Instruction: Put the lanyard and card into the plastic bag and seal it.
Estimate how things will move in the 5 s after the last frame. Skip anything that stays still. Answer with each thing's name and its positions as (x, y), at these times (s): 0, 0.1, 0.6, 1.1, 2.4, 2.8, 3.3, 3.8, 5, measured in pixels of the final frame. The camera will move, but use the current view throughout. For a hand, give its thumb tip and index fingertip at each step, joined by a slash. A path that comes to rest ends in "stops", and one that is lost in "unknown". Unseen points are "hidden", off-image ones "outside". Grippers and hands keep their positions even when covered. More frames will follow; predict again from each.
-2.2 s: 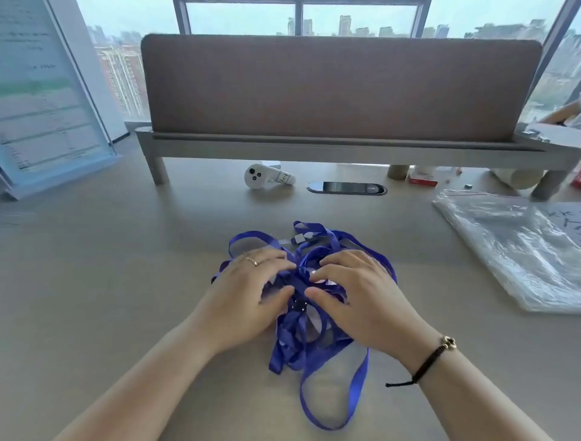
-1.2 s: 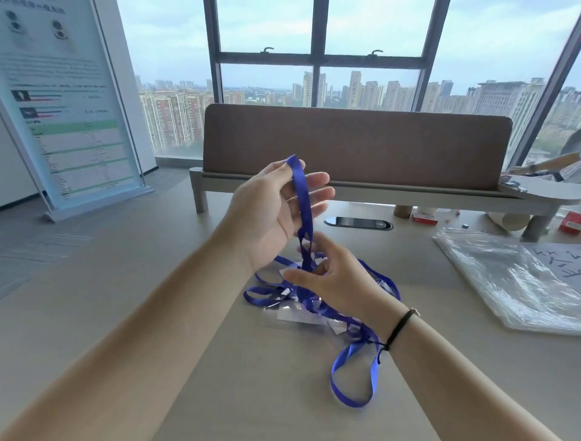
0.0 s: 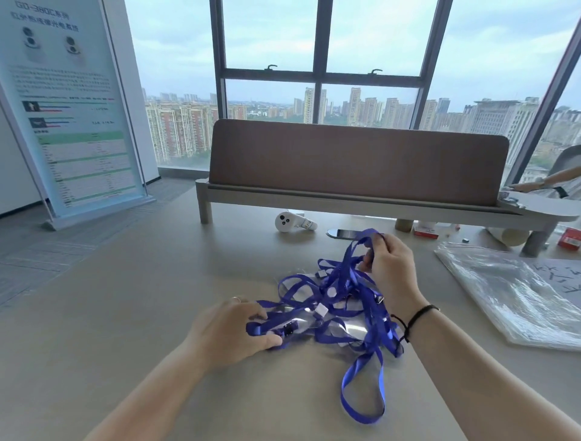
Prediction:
tangled bunch of blue lanyards: (343, 300) (343, 301) (346, 301) (339, 308) (364, 292) stops
blue lanyard: (268, 325) (266, 329) (249, 308) (230, 312) (251, 327) outside outside outside hidden
clear card holder with white card: (298, 323) (298, 323) (298, 323) (298, 323) (298, 361) (322, 416) (329, 430) (325, 410) hidden
left hand: (281, 335)/(268, 321) (281, 346)/(266, 334) (272, 299)/(256, 318) (241, 279)/(236, 303) (268, 312)/(264, 310) (323, 426)/(320, 373) (323, 411)/(314, 369) (331, 387)/(324, 346) (513, 333)/(500, 314)
right hand: (377, 238)/(366, 249) (381, 245)/(369, 251) (309, 360)/(290, 310) (333, 291)/(333, 278) (295, 377)/(298, 338) outside/(320, 369) outside/(301, 397) (325, 425)/(327, 395) (534, 322)/(528, 327)

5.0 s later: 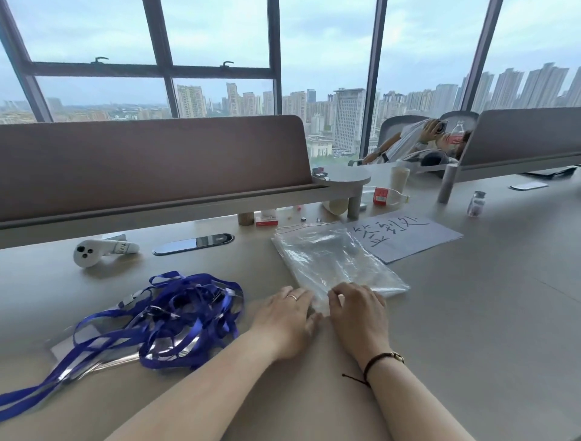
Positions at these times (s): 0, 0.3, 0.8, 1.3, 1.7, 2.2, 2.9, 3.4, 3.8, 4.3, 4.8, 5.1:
clear zip plastic bag: (336, 262) (335, 268) (264, 321) (233, 373) (248, 409) (234, 420) (238, 421) (241, 420) (250, 413) (247, 411) (246, 412) (239, 414)
left hand: (318, 310)/(313, 291) (311, 272)/(307, 301) (203, 299)/(205, 302) outside outside outside outside outside outside outside outside outside
right hand: (333, 292)/(331, 297) (318, 297)/(319, 303) (292, 411)/(303, 420) (304, 431)/(286, 408) outside outside outside outside outside outside outside outside

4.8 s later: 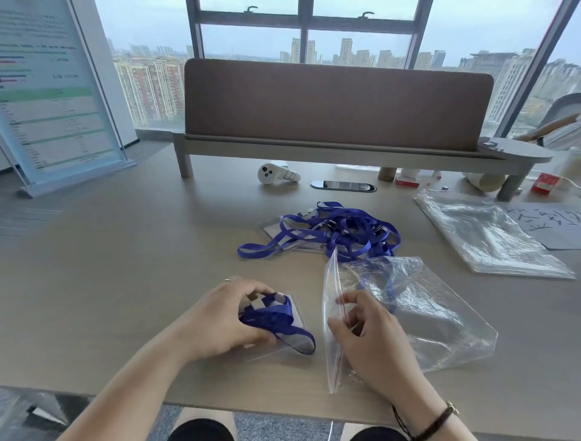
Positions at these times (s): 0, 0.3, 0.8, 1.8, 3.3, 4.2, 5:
blue lanyard: (274, 320) (271, 281) (294, 298) (312, 308) (307, 297) (337, 293) (308, 292)
clear card holder with white card: (277, 329) (261, 308) (281, 324) (311, 319) (316, 308) (338, 283) (311, 294)
clear zip plastic bag: (407, 314) (403, 311) (398, 306) (390, 299) (344, 281) (333, 207) (335, 226)
left hand: (278, 343)/(278, 295) (264, 294)/(278, 278) (285, 304)/(307, 288) (311, 298)/(308, 281) (299, 216)/(297, 228) (288, 176)/(286, 159) (266, 259)/(272, 267)
right hand: (330, 318)/(334, 305) (323, 309)/(321, 291) (338, 301)/(330, 287) (324, 303)/(320, 289) (337, 175)/(336, 185) (409, 111)/(404, 111) (415, 151)/(411, 148)

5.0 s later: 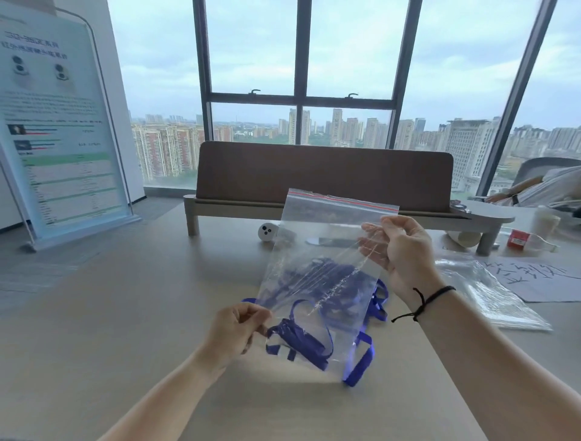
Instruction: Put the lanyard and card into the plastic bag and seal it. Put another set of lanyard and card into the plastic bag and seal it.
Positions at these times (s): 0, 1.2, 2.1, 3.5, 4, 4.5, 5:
blue lanyard: (300, 340) (155, 345) (141, 280) stops
clear card holder with white card: (304, 344) (157, 355) (142, 285) stops
clear zip plastic bag: (322, 284) (174, 314) (155, 263) stops
blue lanyard: hidden hidden hidden hidden hidden (276, 287) (246, 270)
left hand: (265, 313)/(270, 320) (139, 349)/(160, 323) (137, 280)/(139, 269) (289, 313)/(292, 301) (313, 323)/(312, 292) (258, 283)/(269, 281) (226, 268)/(236, 262)
right hand: (386, 220)/(382, 218) (155, 359)/(165, 324) (134, 283)/(143, 268) (344, 309)/(341, 311) (308, 320)/(306, 321) (328, 323)/(329, 298) (354, 307)/(349, 307)

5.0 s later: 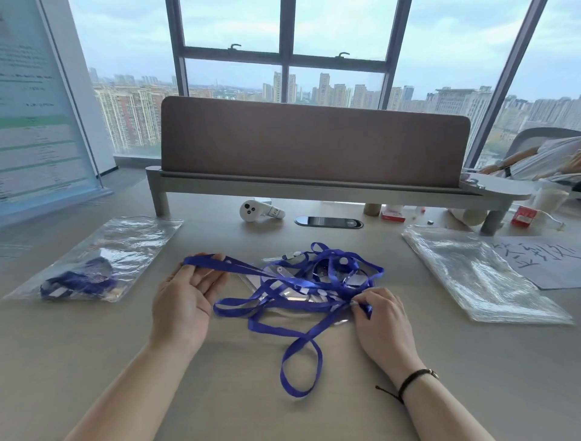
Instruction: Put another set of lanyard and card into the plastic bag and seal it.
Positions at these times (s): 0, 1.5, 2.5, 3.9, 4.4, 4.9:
tangled bunch of blue lanyards: (318, 286) (294, 280) (285, 294) (299, 279) (277, 288) (263, 264)
blue lanyard: (222, 266) (239, 257) (177, 270) (161, 266) (189, 265) (234, 297)
left hand: (195, 264)/(208, 256) (202, 275)/(224, 275) (178, 246)/(196, 250) (162, 267)/(174, 262) (190, 263)/(204, 261) (224, 306)/(243, 282)
right hand: (356, 305)/(350, 305) (280, 159)/(280, 183) (305, 280)/(305, 292) (369, 210)/(347, 208) (306, 324)/(319, 309) (296, 265)/(296, 233)

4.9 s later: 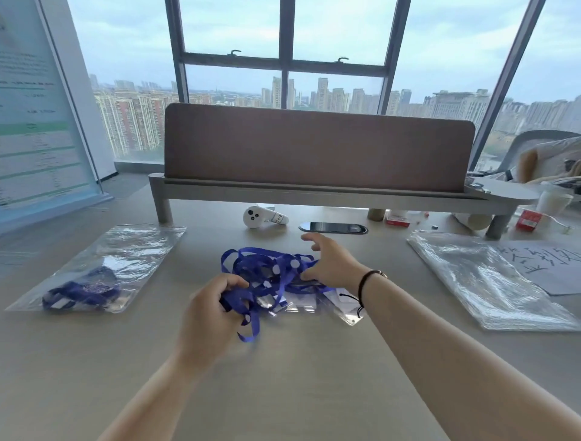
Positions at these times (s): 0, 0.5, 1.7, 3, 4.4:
tangled bunch of blue lanyards: (271, 273) (280, 282) stops
blue lanyard: (241, 307) (267, 334) (330, 323) (284, 329) (277, 374)
clear card holder with white card: (354, 279) (353, 278) outside (308, 406) hidden
left hand: (231, 317)/(250, 292) (280, 325)/(286, 316) (299, 293)/(311, 292) (314, 316)/(296, 326) (480, 332)/(463, 307)
right hand: (302, 273)/(302, 240) (344, 288)/(368, 277) (318, 336)/(320, 372) (324, 401)/(326, 390) (496, 315)/(502, 307)

